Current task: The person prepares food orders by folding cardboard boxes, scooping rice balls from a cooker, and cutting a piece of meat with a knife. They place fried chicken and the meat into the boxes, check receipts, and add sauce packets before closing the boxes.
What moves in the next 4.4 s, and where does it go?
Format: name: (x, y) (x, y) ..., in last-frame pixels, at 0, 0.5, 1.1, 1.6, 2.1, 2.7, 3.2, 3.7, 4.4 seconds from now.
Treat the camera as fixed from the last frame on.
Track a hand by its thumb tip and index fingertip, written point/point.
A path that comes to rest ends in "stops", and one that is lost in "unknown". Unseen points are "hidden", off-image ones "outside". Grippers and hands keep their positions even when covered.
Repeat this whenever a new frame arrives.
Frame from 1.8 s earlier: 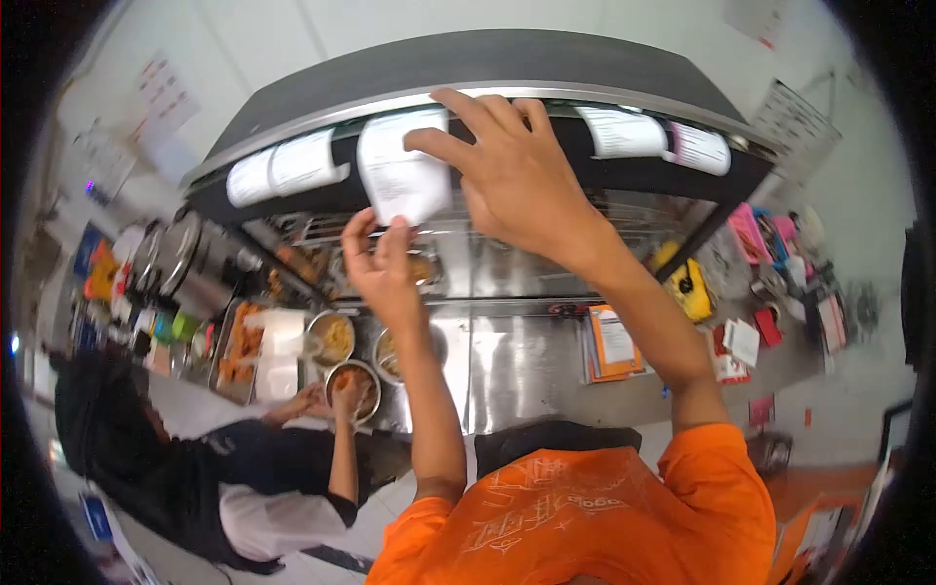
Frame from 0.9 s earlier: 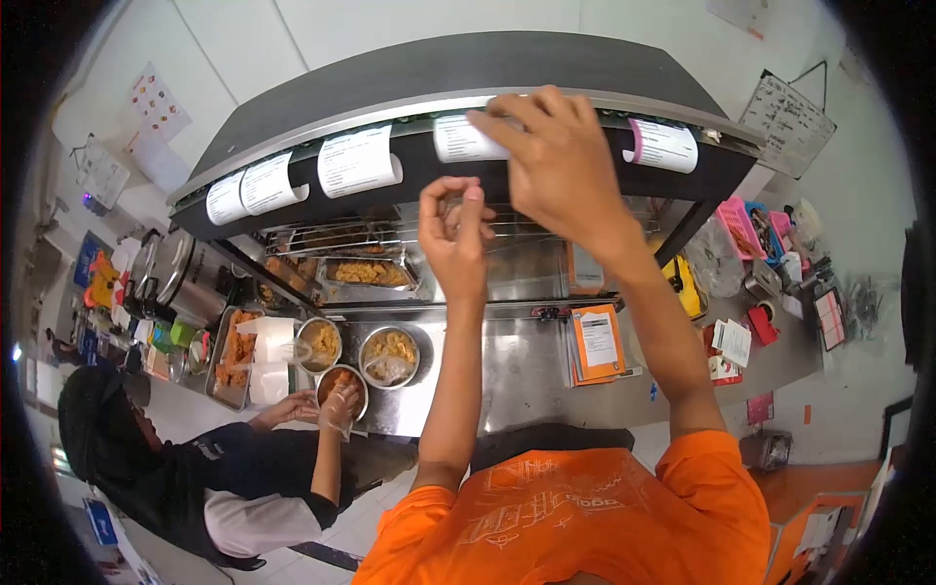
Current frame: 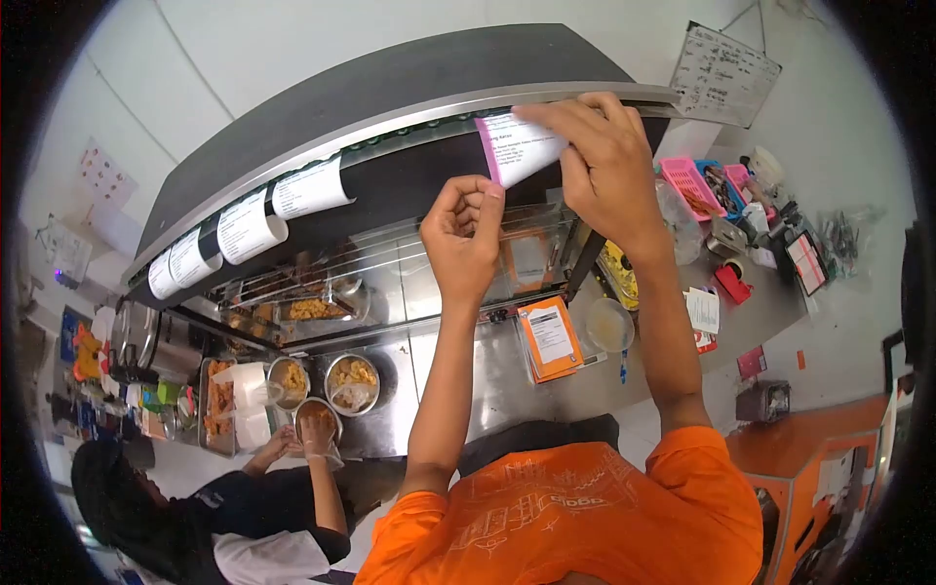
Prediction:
pink-edged receipt: (521, 146) (517, 125) (526, 91) hidden hidden hidden hidden hidden hidden
left hand: (500, 187)/(496, 187) (485, 365)/(477, 357) outside outside outside (172, 540)/(175, 541) (117, 446)/(117, 443) (92, 359)/(94, 356) (106, 338)/(109, 336)
right hand: (574, 143)/(538, 114) (557, 149)/(512, 120) (496, 513)/(497, 509) (465, 553)/(466, 549) (268, 571)/(270, 570) (182, 491)/(183, 491) (92, 392)/(95, 392) (112, 341)/(112, 337) (103, 340)/(106, 340)

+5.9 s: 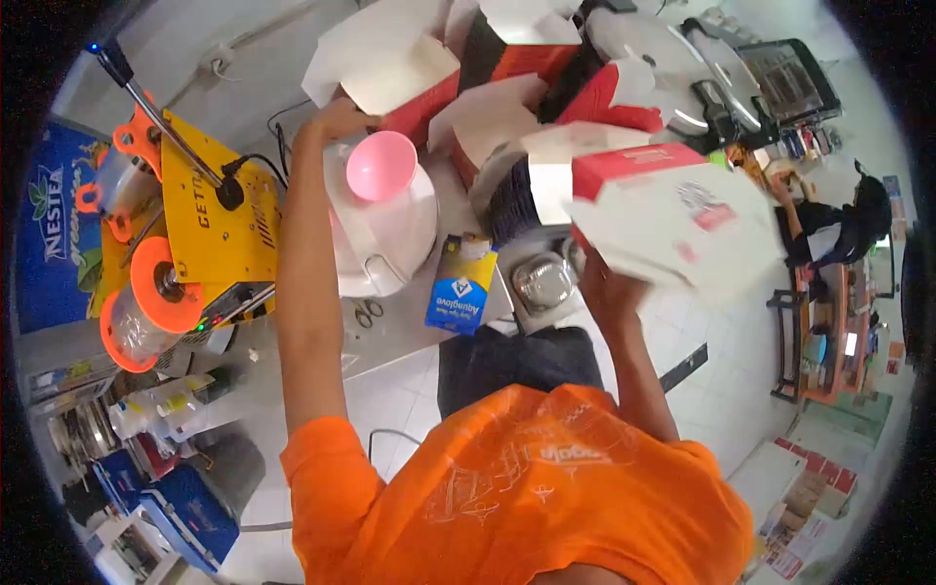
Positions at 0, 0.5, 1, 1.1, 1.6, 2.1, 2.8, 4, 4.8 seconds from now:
red cardboard food box: (658, 205) (590, 164) (638, 159) (690, 212) (769, 377) (792, 346) (834, 263) (806, 161) (838, 155)
red cardboard food box: (658, 205) (590, 164) (631, 162) (686, 215) (771, 378) (793, 346) (833, 263) (805, 161) (838, 156)
blue cardboard food box: (534, 190) (517, 199) (575, 170) (621, 208) (744, 375) (779, 343) (815, 240) (804, 157) (827, 156)
blue cardboard food box: hidden (513, 203) (569, 173) (613, 209) (739, 374) (774, 342) (810, 239) (799, 159) (796, 162)
left hand: (385, 117)/(379, 95) (479, 227)/(481, 220) (525, 213)/(506, 189) (526, 221)/(490, 196) (752, 394)/(781, 362) (788, 360)/(804, 337) (822, 248)/(823, 228) (810, 167)/(808, 155) (809, 171)/(803, 160)
right hand: (593, 223)/(591, 206) (531, 195)/(544, 181) (616, 176)/(631, 166) (688, 235)/(698, 214) (768, 384)/(772, 376) (800, 346)/(794, 345) (844, 262)/(840, 261) (804, 162)/(803, 160) (833, 152)/(831, 156)

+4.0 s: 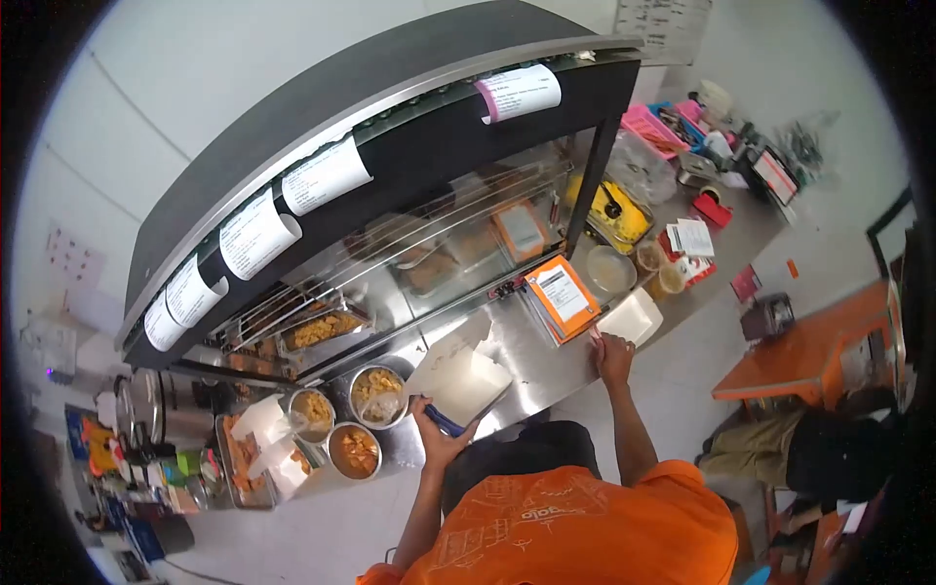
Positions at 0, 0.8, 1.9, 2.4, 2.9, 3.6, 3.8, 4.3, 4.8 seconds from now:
long white receipt: (256, 237) (256, 237) (256, 237) (256, 237) (256, 237) (256, 237) (256, 237) (256, 237) (304, 361)
red cardboard food box: (629, 320) (639, 318) (643, 332) (543, 443) (494, 471) (614, 339) stops
red cardboard food box: (626, 323) (637, 321) (638, 336) (528, 454) (433, 503) (438, 414) (436, 407) (431, 422) (431, 422)
blue cardboard food box: (464, 388) (531, 368) (467, 321) stops
blue cardboard food box: (461, 392) (464, 400) (506, 370) stops
left hand: (474, 419)/(431, 396) (478, 428)/(437, 408) (487, 391)/(476, 385) (494, 430)/(469, 397) (473, 508)/(448, 463) (449, 439)/(422, 416) (449, 448)/(424, 428) (436, 476)/(435, 474) (329, 459)/(315, 426)
right hand: (599, 340)/(603, 331) (536, 351)/(533, 369) (624, 343)/(627, 343) (526, 447)/(529, 443) (512, 466)/(510, 469) (580, 354)/(589, 344) (584, 361)/(597, 344) (500, 334)/(496, 329) (334, 377)/(340, 355)

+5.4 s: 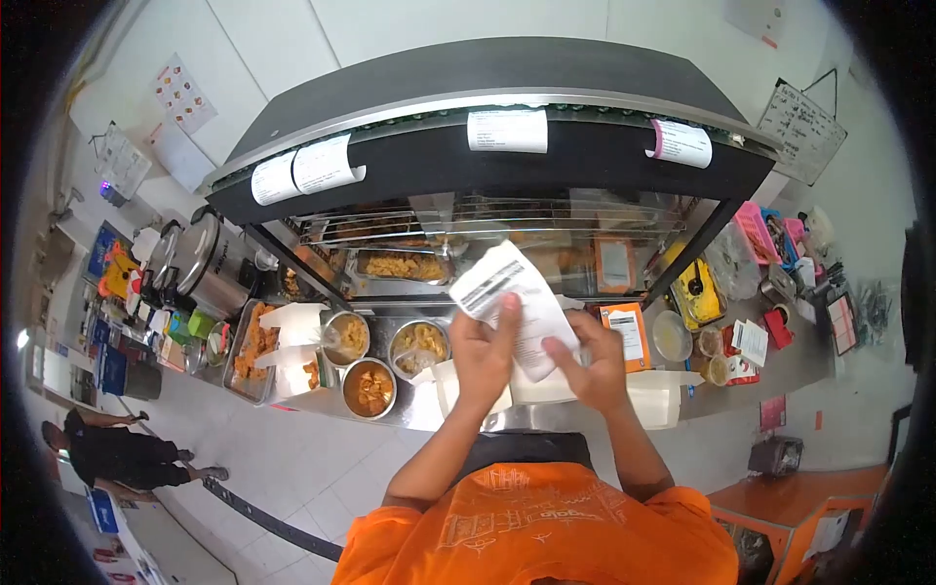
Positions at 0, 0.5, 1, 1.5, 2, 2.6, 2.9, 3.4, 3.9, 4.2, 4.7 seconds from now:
long white receipt: (515, 307) (442, 370) (399, 344) (532, 171) (552, 183) (543, 169) (539, 166) (528, 161) (524, 148) (529, 139) (529, 139)
short white receipt: (507, 132) (425, 139) (386, 143) stops
pink-edged receipt: (682, 143) (682, 143) (682, 143) (682, 143) (682, 143) (682, 143) (682, 143) (682, 143) (671, 143) (653, 139) (666, 137)
left hand: (512, 297)/(509, 281) (445, 370)/(448, 354) (405, 342)/(407, 321) (529, 186)/(527, 181) (545, 220)/(534, 207) (535, 217)/(525, 207) (530, 214)/(520, 206) (520, 208)/(507, 196) (511, 203)/(502, 191) (489, 241)/(471, 226) (472, 468)/(475, 471)
right hand: (554, 334)/(555, 310) (420, 164)/(414, 124) (412, 301)/(402, 256) (574, 130)/(537, 103) (595, 160)/(573, 108) (595, 156)/(571, 107) (592, 155)/(565, 117) (584, 152)/(556, 110) (700, 167)/(687, 128) (686, 165)/(670, 125) (502, 404)/(490, 403)

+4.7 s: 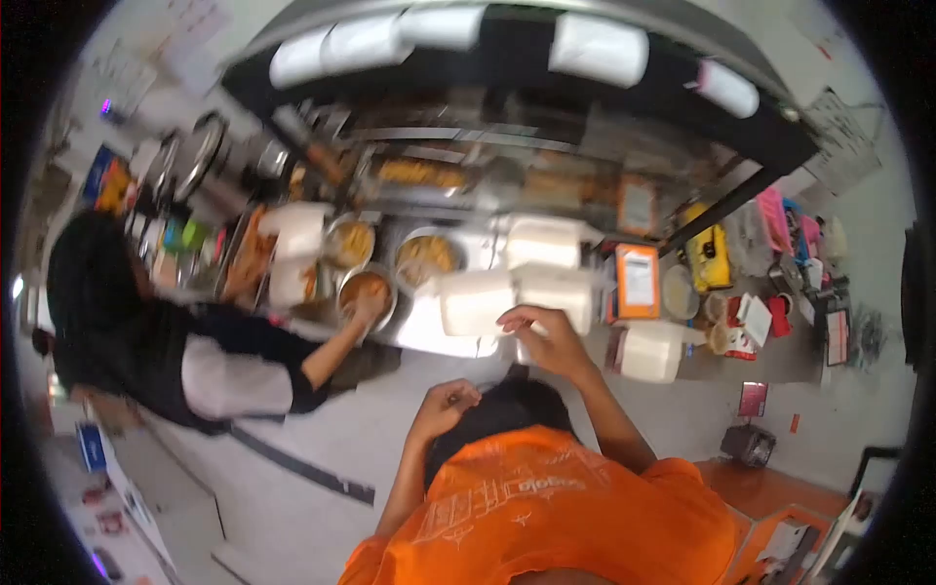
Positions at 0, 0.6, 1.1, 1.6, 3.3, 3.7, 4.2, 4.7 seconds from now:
rice cooker lid: (199, 155) (199, 155) (199, 155) (184, 167) (220, 85) (199, 82) stops
wrapped rice ball: hidden hidden hidden hidden (218, 160) (206, 152) (231, 158) (244, 158)
left hand: (473, 392)/(475, 395) (324, 507)/(328, 507) (226, 474)/(228, 472) (230, 490)/(235, 492) (193, 53)/(187, 38) (202, 158)/(206, 151) (199, 168)/(208, 150) (205, 167)/(222, 153)
right hand: (519, 323)/(506, 321) (367, 483)/(370, 480) (245, 474)/(248, 474) (151, 224)/(161, 215) (219, 150)/(221, 144) (204, 164)/(208, 142) (234, 173)/(232, 162) (244, 172)/(246, 162)

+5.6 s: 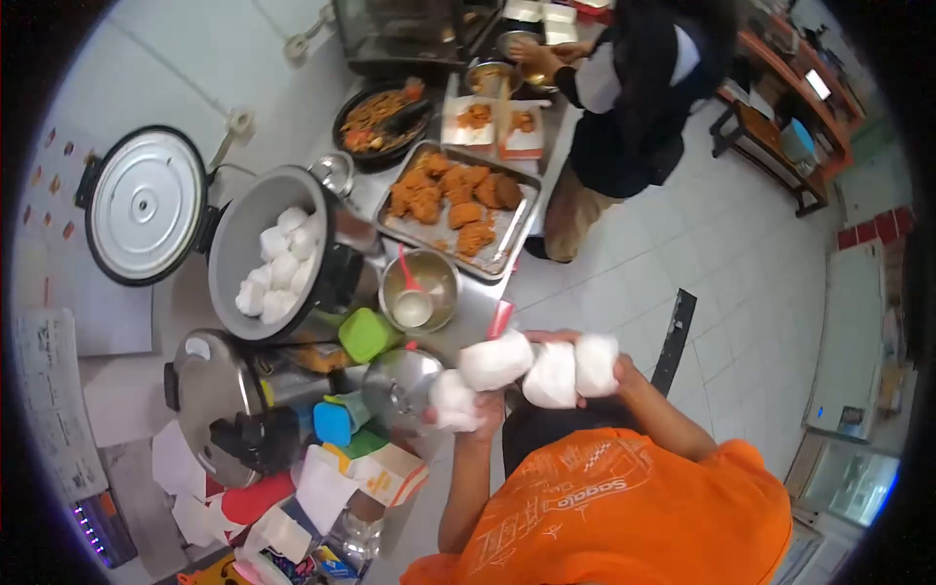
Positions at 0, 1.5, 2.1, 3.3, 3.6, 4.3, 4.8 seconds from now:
wrapped rice ball: (453, 399) (743, 78) (641, 31) (529, 7) (531, 3) outside hidden
wrapped rice ball: (497, 360) (735, 79) (616, 31) hidden hidden (551, 46) (551, 46)
wrapped rice ball: (550, 374) (771, 77) outside (553, 22) stops
wrapped rice ball: (595, 364) (781, 88) outside (582, 3) stops
left hand: (430, 386)/(453, 372) (726, 72)/(732, 73) (629, 26)/(616, 25) (534, 10)/(525, 17) (521, 23)/(518, 23) (652, 71)/(657, 78) (698, 110)/(695, 114)
right hand: (620, 364)/(541, 335) (788, 78)/(768, 73) outside outside/(559, 2) outside/(569, 0) (589, 6)/(587, 11) (624, 45)/(621, 50)

